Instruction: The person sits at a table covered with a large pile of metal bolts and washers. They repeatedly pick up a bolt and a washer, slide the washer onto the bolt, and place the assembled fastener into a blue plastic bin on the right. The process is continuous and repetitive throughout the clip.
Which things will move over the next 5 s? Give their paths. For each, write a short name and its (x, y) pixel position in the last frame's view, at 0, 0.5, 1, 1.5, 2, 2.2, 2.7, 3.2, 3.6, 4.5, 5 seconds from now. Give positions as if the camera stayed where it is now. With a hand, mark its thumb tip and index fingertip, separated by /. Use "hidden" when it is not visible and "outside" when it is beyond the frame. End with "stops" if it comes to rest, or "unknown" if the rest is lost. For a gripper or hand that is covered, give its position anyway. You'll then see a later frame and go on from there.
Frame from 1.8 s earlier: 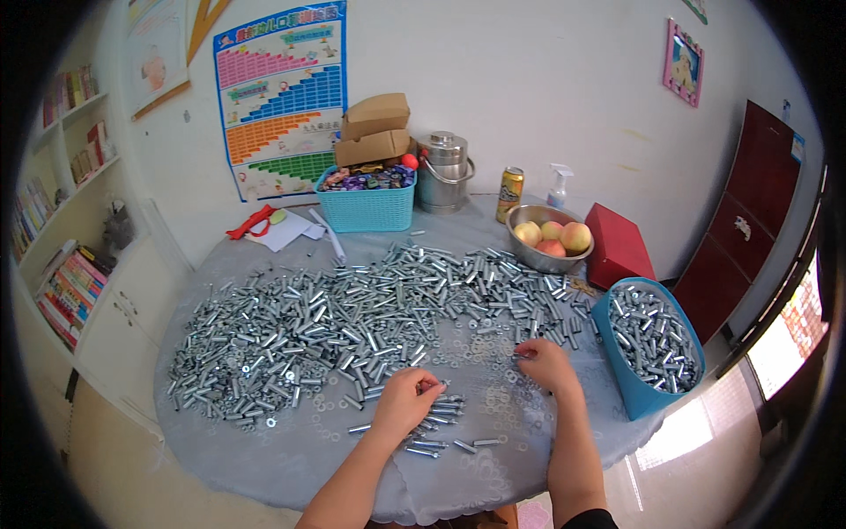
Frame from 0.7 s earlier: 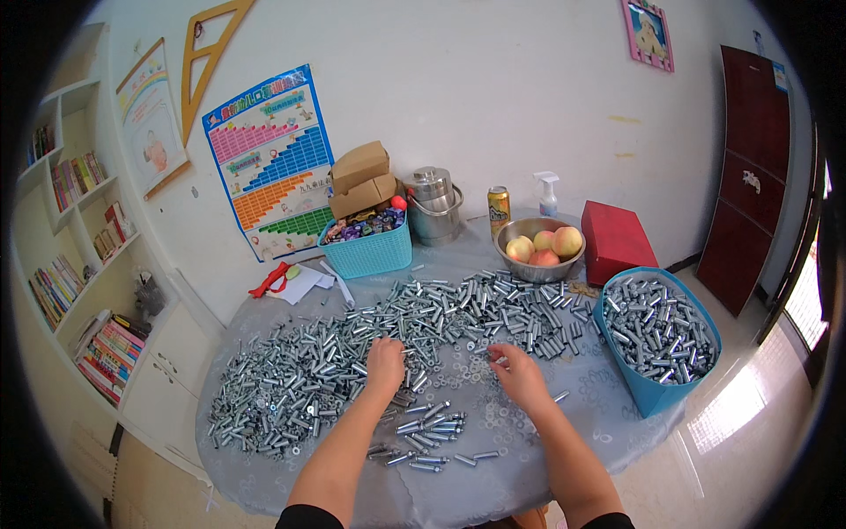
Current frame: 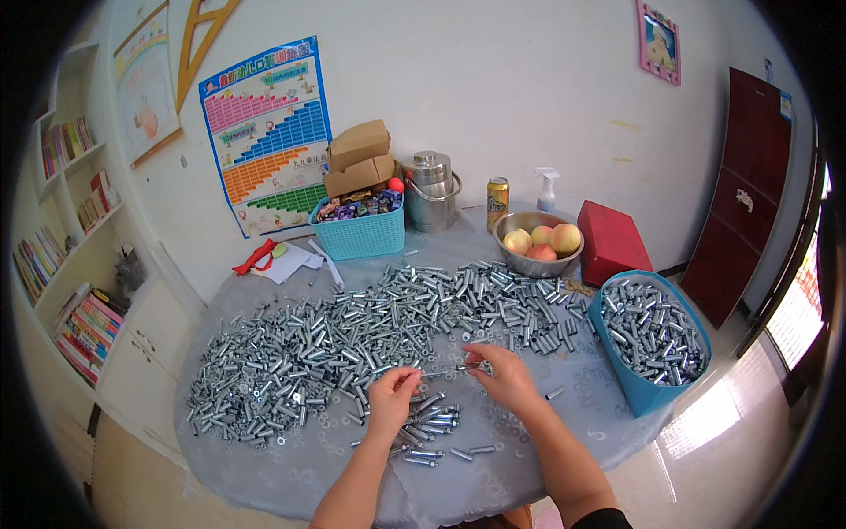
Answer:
steel bolt: (428, 376) (434, 384) (426, 375) (431, 378) (443, 386) (443, 385) (426, 377) (432, 381) (441, 383) (435, 379) (442, 382)
steel sleeve tube: (467, 366) (446, 382) (430, 373) (435, 376) (447, 385) (446, 384) (428, 376) (434, 380) (442, 382) (435, 379) (442, 381)
small metal washer: hidden hidden hidden (503, 381) (466, 381) (463, 380) hidden hidden hidden hidden hidden
left hand: (417, 376)/(418, 373) (433, 385)/(434, 378) (418, 377)/(424, 371) (423, 379)/(428, 373) (433, 384)/(443, 382) (433, 384)/(442, 382) (417, 378)/(427, 376) (423, 380)/(432, 379) (426, 382)/(436, 381) (422, 380)/(432, 379) (429, 382)/(436, 380)
right hand: (475, 372)/(469, 348) (458, 387)/(450, 363) (503, 367)/(502, 360) (505, 383)/(510, 375) (471, 379)/(472, 373) (468, 378)/(467, 373) (475, 392)/(476, 384) (470, 382)/(473, 374) (459, 381)/(457, 373) (460, 379)/(459, 365) (462, 382)/(463, 378)

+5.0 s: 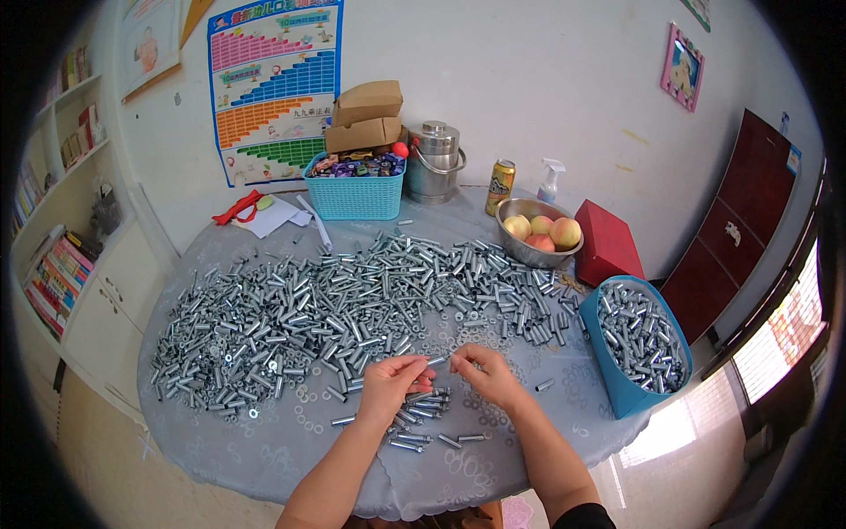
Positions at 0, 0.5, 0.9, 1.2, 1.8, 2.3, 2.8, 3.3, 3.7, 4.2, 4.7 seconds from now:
steel bolt: (434, 362) (438, 368) (425, 357) (422, 358) (416, 373) (399, 378) (399, 378) (399, 378) (399, 378) hidden hidden
steel sleeve tube: (435, 361) (438, 368) (425, 357) (422, 358) (416, 373) (398, 378) (398, 378) (398, 378) (398, 378) hidden hidden
small hex nut: (451, 357) (453, 367) (440, 353) (438, 354) (431, 375) (413, 377) (413, 377) (413, 377) (413, 377) hidden hidden
steel bolt: hidden hidden hidden hidden hidden hidden hidden hidden (366, 330) (419, 359) (421, 362)
steel sleeve tube: hidden hidden hidden hidden hidden hidden (503, 338) (487, 335) (474, 333) (455, 351) (438, 360)
left hand: (420, 361)/(426, 360) (422, 362)/(430, 364) (410, 355)/(418, 357) (410, 355)/(417, 356) (410, 376)/(413, 369) (372, 343)/(371, 341) (367, 344)/(364, 339) (373, 325)/(363, 325) (368, 333)/(363, 336) (409, 363)/(408, 360) (415, 365)/(417, 360)
right hand: (454, 364)/(455, 360) (455, 361)/(456, 371) (460, 352)/(446, 365) (459, 353)/(443, 356) (538, 310)/(522, 308) (509, 335)/(507, 326) (499, 337)/(498, 332) (488, 340)/(489, 333) (477, 343)/(478, 330) (462, 357)/(457, 345) (449, 367)/(445, 353)

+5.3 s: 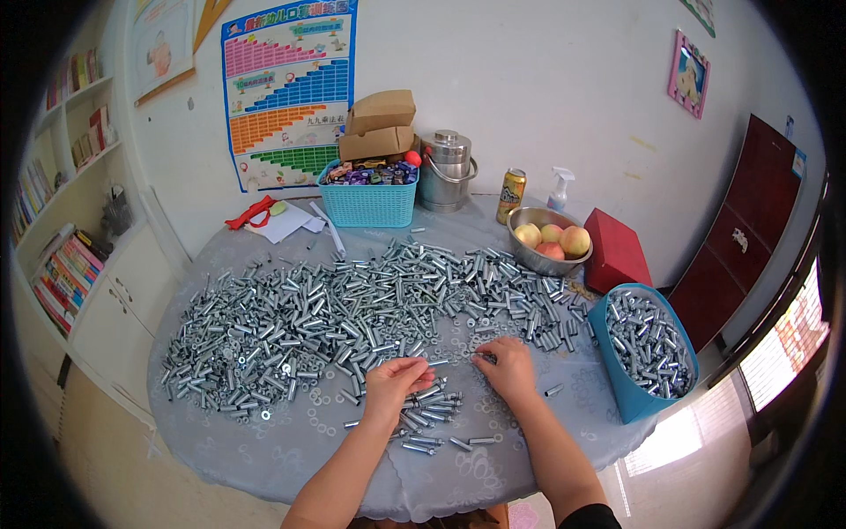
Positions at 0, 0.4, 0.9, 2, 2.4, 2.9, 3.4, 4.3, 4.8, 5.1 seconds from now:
steel bolt: (434, 364) (434, 363) (438, 367) (423, 360) (427, 363) (442, 374) (414, 355) (426, 361) (443, 373) (432, 367)
steel sleeve tube: (438, 362) (436, 363) (441, 366) (427, 359) (430, 361) (445, 372) (417, 354) (429, 359) (443, 373) (432, 367)
small hex nut: hidden hidden hidden hidden hidden hidden hidden (461, 354) (460, 373) (447, 363)
left hand: (421, 363)/(423, 362) (421, 364)/(424, 362) (426, 367)/(428, 369) (410, 360)/(414, 362) (414, 362)/(417, 363) (427, 371)/(430, 374) (404, 358)/(409, 358) (413, 362)/(416, 363) (426, 369)/(427, 370) (420, 366)/(423, 367)
right hand: (479, 359)/(483, 351) (475, 362)/(479, 354) (464, 363)/(462, 359) (475, 379)/(481, 373) (473, 375)/(478, 372) (466, 366)/(464, 363) (460, 363)/(456, 349) (463, 362)/(463, 352) (461, 367)/(460, 372) (468, 358)/(458, 371)

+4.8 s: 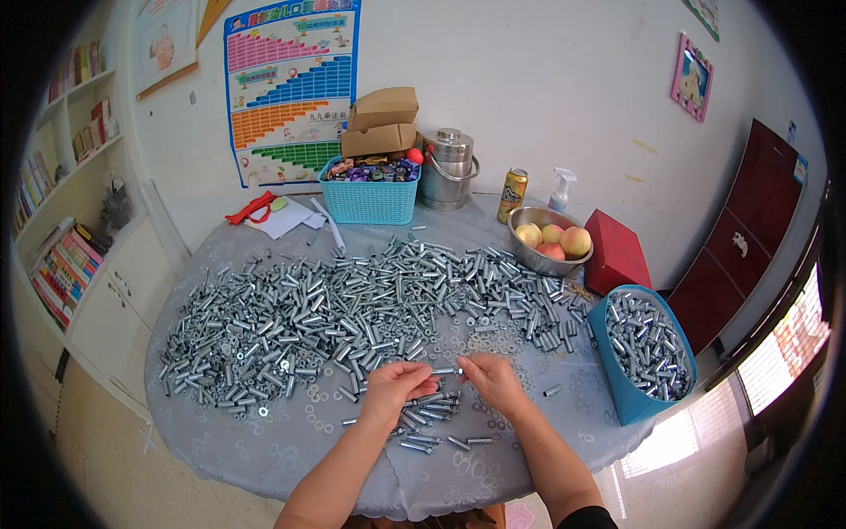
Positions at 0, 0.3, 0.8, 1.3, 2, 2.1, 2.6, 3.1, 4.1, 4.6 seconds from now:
steel bolt: (443, 372) (432, 365) (434, 363) (439, 374) (413, 381) (413, 381) (413, 381) (413, 381) hidden hidden
steel sleeve tube: (443, 372) (432, 365) (434, 363) (439, 374) (412, 381) (412, 381) (412, 381) (412, 381) hidden hidden
small hex nut: (460, 372) (447, 361) (448, 360) (454, 374) (424, 379) (424, 379) (424, 379) (424, 379) hidden hidden
left hand: (426, 367)/(427, 369) (420, 364)/(423, 365) (418, 362)/(419, 362) (424, 370)/(425, 367) (358, 320)/(353, 318) (355, 319)/(350, 317) (353, 313)/(345, 311) (367, 321)/(361, 322) (440, 381)/(439, 383) (438, 380)/(439, 381)
right hand: (461, 366)/(460, 371) (469, 357)/(458, 370) (472, 354)/(457, 368) (454, 377)/(454, 373) (450, 383)/(451, 376) (459, 371)/(460, 365) (527, 336)/(527, 330) (517, 343)/(529, 325) (465, 370)/(489, 345) (480, 351)/(486, 343)

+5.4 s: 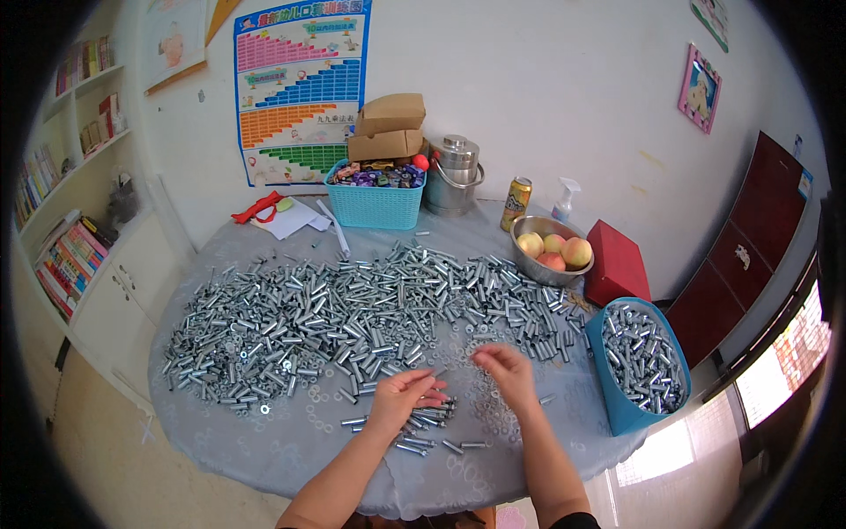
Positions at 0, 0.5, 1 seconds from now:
right hand: (475, 361)/(476, 354) (485, 398)/(488, 389) (473, 399)/(472, 389)

